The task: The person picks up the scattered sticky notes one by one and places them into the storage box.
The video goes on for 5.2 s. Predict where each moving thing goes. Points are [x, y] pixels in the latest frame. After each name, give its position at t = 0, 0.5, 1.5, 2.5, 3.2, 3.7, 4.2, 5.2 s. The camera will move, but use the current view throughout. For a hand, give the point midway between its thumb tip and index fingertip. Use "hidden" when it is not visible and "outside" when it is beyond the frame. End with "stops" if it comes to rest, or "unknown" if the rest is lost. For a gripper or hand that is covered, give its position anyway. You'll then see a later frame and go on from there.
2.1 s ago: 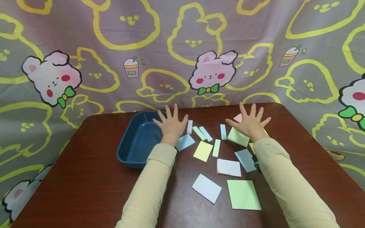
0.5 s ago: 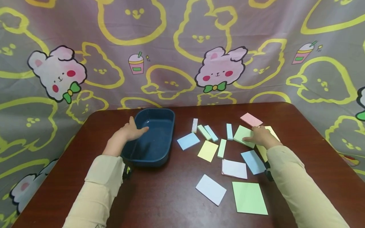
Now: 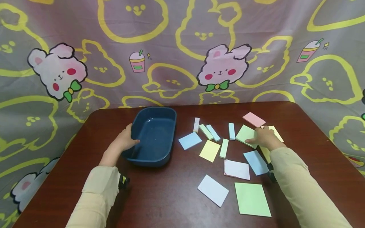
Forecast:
dark blue plastic storage box: [151, 136] [152, 136] [152, 145] [153, 156] stops
green square sticky note pad: [248, 136] [248, 136] [250, 137] [210, 125] [161, 140] [159, 141] [154, 144] [154, 144]
left hand: [134, 132] [130, 133] [130, 143] [130, 153] [129, 156] stops
right hand: [252, 137] [254, 138] [258, 132] [219, 127] [168, 137] [163, 136] [161, 140] [162, 142]

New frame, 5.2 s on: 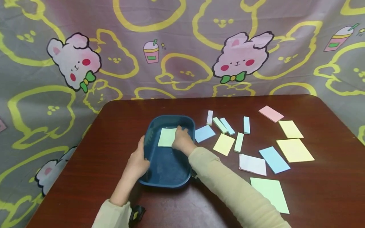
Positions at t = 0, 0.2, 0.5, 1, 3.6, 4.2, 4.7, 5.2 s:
yellow square sticky note pad: [295, 150] [295, 150] [295, 150] [295, 150] hidden hidden [293, 143] [272, 130]
right hand: [176, 135] [176, 135] [174, 134] [185, 126] unknown

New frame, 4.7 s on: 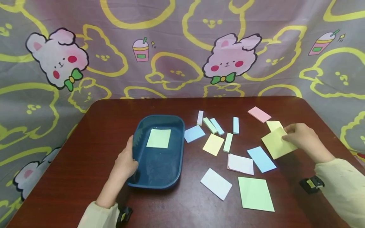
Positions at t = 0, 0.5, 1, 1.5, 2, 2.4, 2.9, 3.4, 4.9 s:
yellow square sticky note pad: [279, 142] [259, 130] [219, 124] [184, 129] [163, 133] [160, 134] [158, 135] stops
right hand: [286, 134] [267, 123] [227, 119] [193, 124] [169, 127] [166, 128] [163, 129] [166, 129] [166, 135]

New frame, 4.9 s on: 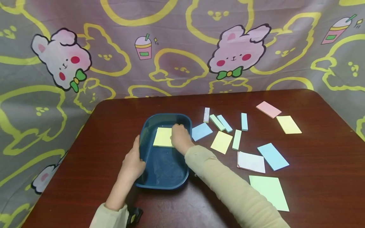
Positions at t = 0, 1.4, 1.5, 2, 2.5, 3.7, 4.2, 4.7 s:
right hand: [172, 134] [176, 126] [182, 125] [226, 133] [255, 158] [272, 186] [275, 188] [274, 184]

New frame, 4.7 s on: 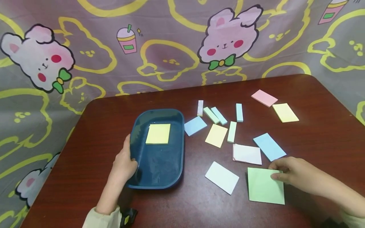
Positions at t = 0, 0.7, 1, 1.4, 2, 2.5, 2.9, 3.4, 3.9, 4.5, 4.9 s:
green square sticky note pad: [266, 186] [253, 172] [240, 162] [215, 143] [178, 133] [165, 133] [158, 131] stops
right hand: [271, 177] [260, 162] [247, 152] [223, 135] [186, 128] [172, 127] [165, 125] stops

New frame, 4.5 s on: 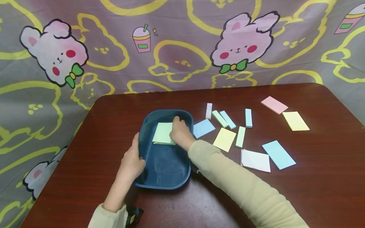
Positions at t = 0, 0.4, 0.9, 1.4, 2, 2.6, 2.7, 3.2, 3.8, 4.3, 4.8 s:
right hand: [173, 125] [173, 124] [174, 125] [176, 124] [176, 124] [175, 125] [175, 125] [174, 123] [175, 122] [205, 122] [241, 129]

